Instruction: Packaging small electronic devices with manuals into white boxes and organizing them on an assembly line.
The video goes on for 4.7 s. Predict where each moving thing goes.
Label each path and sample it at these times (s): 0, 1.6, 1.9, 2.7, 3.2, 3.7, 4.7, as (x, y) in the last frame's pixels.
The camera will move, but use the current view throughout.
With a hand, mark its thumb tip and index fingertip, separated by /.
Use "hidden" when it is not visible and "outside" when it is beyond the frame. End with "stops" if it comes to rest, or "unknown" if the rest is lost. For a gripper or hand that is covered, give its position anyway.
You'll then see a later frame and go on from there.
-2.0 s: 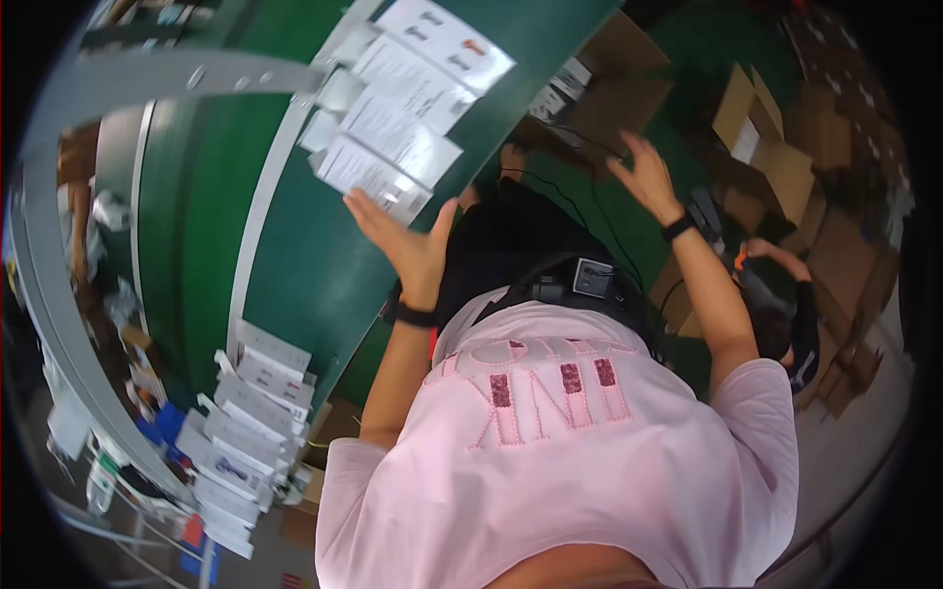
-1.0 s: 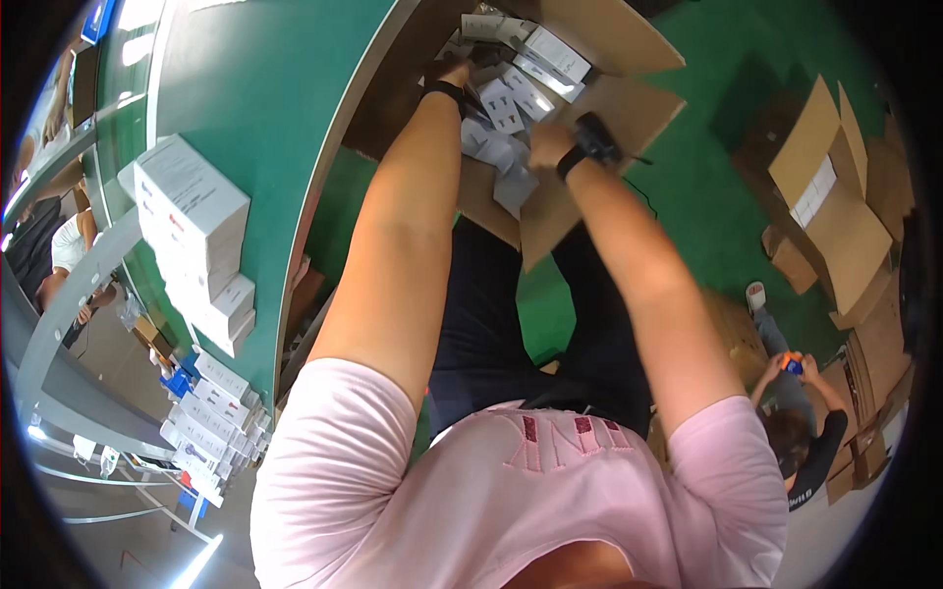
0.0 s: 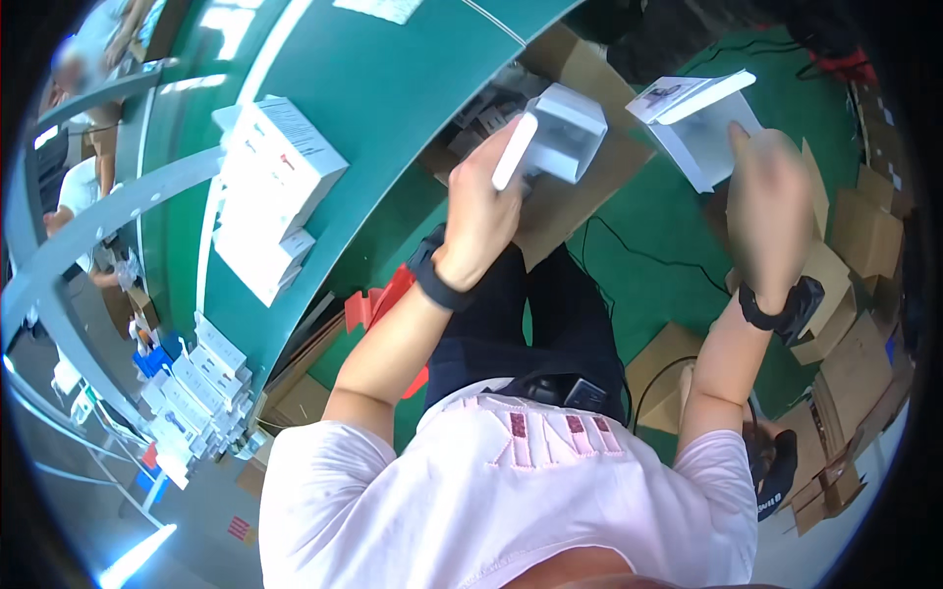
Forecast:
white product box: (560, 134) (297, 192) stops
white product box: (700, 130) (327, 87) stops
bunch of white product boxes: hidden (561, 121) (548, 130) (535, 149) (537, 154) (534, 153) (577, 166)
left hand: (514, 161)/(522, 128) (542, 142)/(538, 134) (530, 121)/(520, 124) (509, 133)/(504, 143) (499, 113)/(511, 117) (492, 118)/(511, 133) (519, 161)/(528, 153)
right hand: (736, 129)/(736, 114) (565, 127)/(576, 123) (570, 119)/(584, 104) (538, 155)/(568, 145) (538, 151)/(566, 137) (540, 145)/(555, 132) (583, 236)/(670, 192)

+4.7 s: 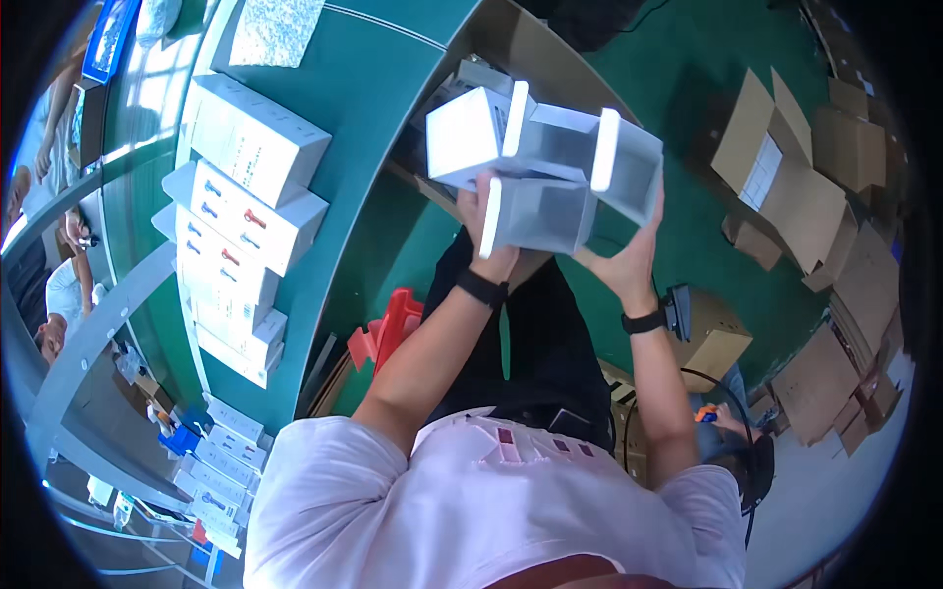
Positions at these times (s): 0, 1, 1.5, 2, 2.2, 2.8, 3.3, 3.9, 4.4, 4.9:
bunch of white product boxes: (545, 165) (211, 420) (194, 306) (206, 304) stops
white product box: hidden hidden (176, 314) (186, 391) (224, 398) (222, 366) (224, 359) stops
bubble-wrapped blue handheld fan: hidden (121, 92) (121, 92) (121, 92) (121, 92) (121, 92) (173, 56) (86, 439) (161, 534) (183, 493)
left hand: (479, 174)/(488, 161) (213, 412)/(211, 383) (183, 353)/(207, 321) (201, 395)/(217, 370) (238, 390)/(252, 373) (248, 361)/(232, 353) (231, 408)/(223, 397) (163, 458)/(118, 451) (199, 530)/(180, 491) (235, 506)/(217, 448)
right hand: (568, 243)/(655, 173) (270, 436)/(160, 388) (161, 278)/(201, 163) (197, 369)/(144, 334) (241, 387)/(192, 371) (146, 297)/(115, 236) (155, 63)/(186, 37) unknown

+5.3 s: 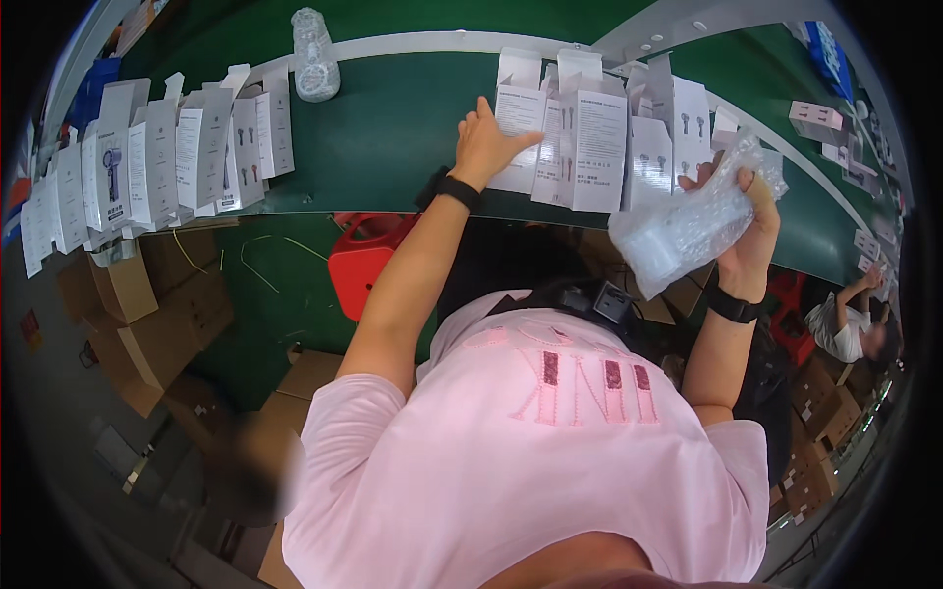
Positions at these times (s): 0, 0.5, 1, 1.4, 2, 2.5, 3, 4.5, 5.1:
white product box: (516, 135) (495, 184) (497, 155) stops
bubble-wrapped blue handheld fan: (693, 221) (668, 214) (721, 260) (766, 238) (813, 270) (832, 295) (801, 315) (738, 236) (792, 250)
bubble-wrapped white handheld fan: (314, 56) (314, 56) (314, 56) (299, 69) (456, 115) stops
white product box: (731, 183) (731, 183) (731, 183) (731, 183) (752, 190) (783, 252) (753, 240) (711, 243) (747, 281)
clear accessory bag: hidden hidden hidden hidden hidden hidden hidden (738, 218) (861, 290)
left hand: (529, 137)/(477, 94) (490, 207)/(393, 117) (409, 67)/(333, 51) (315, 70)/(290, 62) (562, 126)/(491, 43) (773, 267)/(775, 198) (756, 197)/(746, 223) (717, 189)/(713, 189) (759, 211)/(760, 226)
right hand: (743, 177)/(719, 156) (717, 161)/(684, 148) (745, 240)/(737, 197) (775, 187)/(774, 186) (759, 209)/(766, 196) (802, 282)/(817, 263) (796, 289)/(796, 297) (766, 204)/(765, 209) (859, 266)/(856, 252)

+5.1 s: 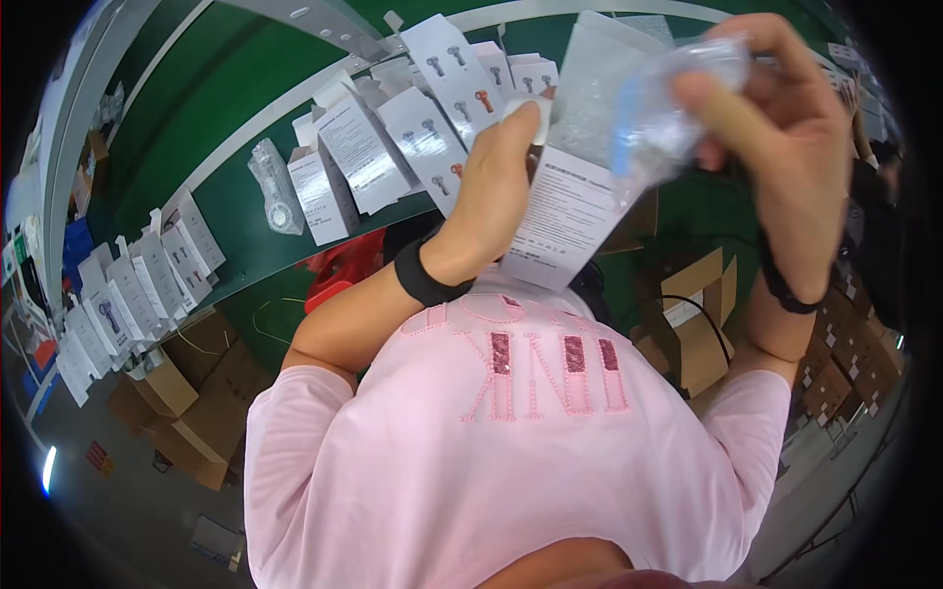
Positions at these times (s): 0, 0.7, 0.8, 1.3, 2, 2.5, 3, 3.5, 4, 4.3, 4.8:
bubble-wrapped blue handheld fan: (592, 125) (583, 171) (581, 179) hidden hidden hidden hidden hidden hidden hidden hidden
white product box: (567, 199) (569, 258) (567, 236) (577, 236) (596, 238) (627, 167) (708, 81) (708, 81) (708, 81) hidden hidden
clear accessory bag: (670, 110) (561, 200) (569, 195) hidden hidden hidden hidden hidden hidden hidden hidden
white product box: hidden hidden hidden hidden hidden outside outside (538, 101) stops
white product box: hidden hidden hidden hidden hidden outside outside outside outside (652, 30) (442, 104)
left hand: (520, 107)/(570, 117) (568, 259)/(541, 149) (554, 252)/(520, 133) (576, 242)/(572, 155) (603, 238)/(609, 168) (552, 37)/outside outside (556, 124)/(529, 54) (526, 133)/(437, 17) (568, 97)/outside (459, 163)/(382, 85)
right hand: (716, 73)/(706, 55) (626, 244)/(580, 233) (670, 164)/(633, 92) (615, 232)/(601, 171) (632, 233)/(621, 188) (666, 146)/(665, 117) (625, 49)/(697, 6) (561, 40)/(587, 2) outside outside outside

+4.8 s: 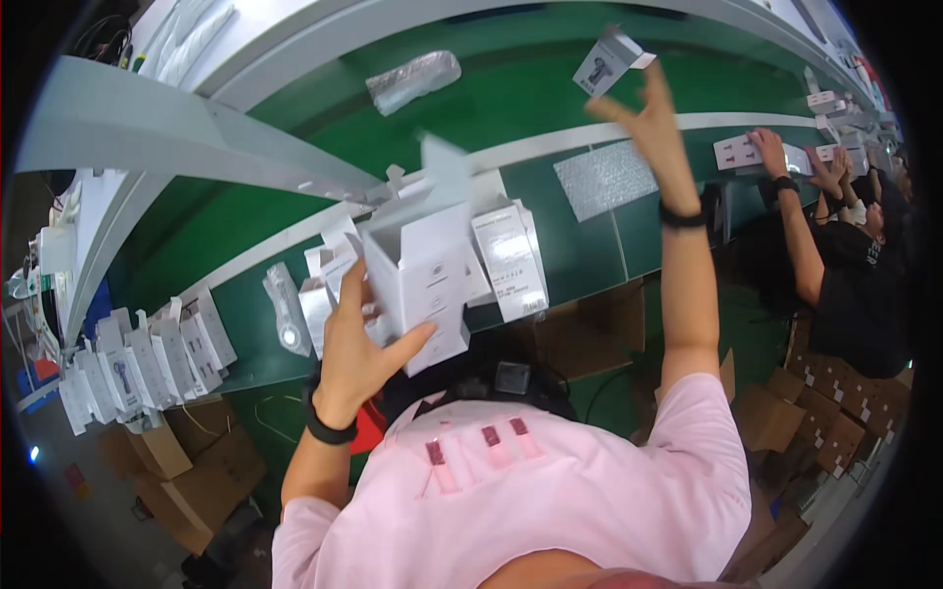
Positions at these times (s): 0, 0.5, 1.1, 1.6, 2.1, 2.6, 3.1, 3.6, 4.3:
white product box: (420, 280) (408, 301) (416, 303) (398, 310) (398, 310) (398, 310) (398, 310) (398, 310) (400, 324)
white product box: (609, 62) (589, 110) (554, 227) stops
bubble-wrapped blue handheld fan: (414, 81) (414, 81) (414, 81) (379, 112) (319, 499) (315, 480) (267, 446) (364, 459) (492, 393)
left hand: (434, 329)/(373, 255) (426, 315)/(359, 268) (449, 319)/(361, 268) (378, 341)/(337, 283) (504, 401)/(510, 330) (357, 492)/(384, 435) (313, 420)/(276, 365) (416, 452)/(426, 395) (367, 238)/(389, 251)
right hand: (593, 116)/(631, 64) (615, 121)/(604, 107) (563, 171)/(572, 113) (432, 108)/(432, 77) (500, 446)/(568, 382) (341, 501)/(296, 516) (312, 465)/(297, 471) (451, 439)/(440, 362) (451, 339)/(441, 306)

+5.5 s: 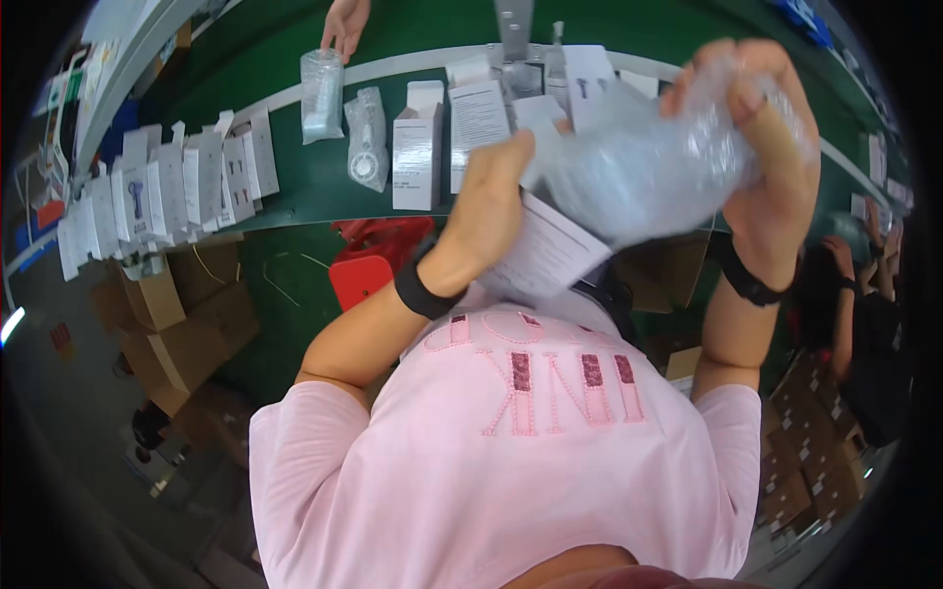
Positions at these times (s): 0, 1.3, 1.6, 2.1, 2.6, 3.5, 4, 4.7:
white product box: (542, 243) (355, 211) (338, 208) (388, 289) (394, 266) (543, 282) (771, 193) hidden
bubble-wrapped blue handheld fan: (656, 169) (373, 183) (398, 156) (421, 193) (447, 237) hidden hidden hidden
clear accessory bag: hidden hidden (614, 37) (457, 238) (444, 243) hidden hidden hidden
left hand: (530, 154)/(548, 146) (326, 181)/(360, 160) (319, 132)/(387, 112) (401, 164)/(488, 196) (412, 289)/(430, 173) (538, 277)/(572, 217) (557, 206)/(505, 118) (492, 176)/(425, 112)
right hand: (760, 99)/(738, 71) (546, 72)/(544, 68) (624, 30)/outside (490, 264)/(462, 229) (505, 278)/(517, 201) (588, 290)/(580, 252) (801, 209)/(794, 197) (717, 88)/(749, 49)

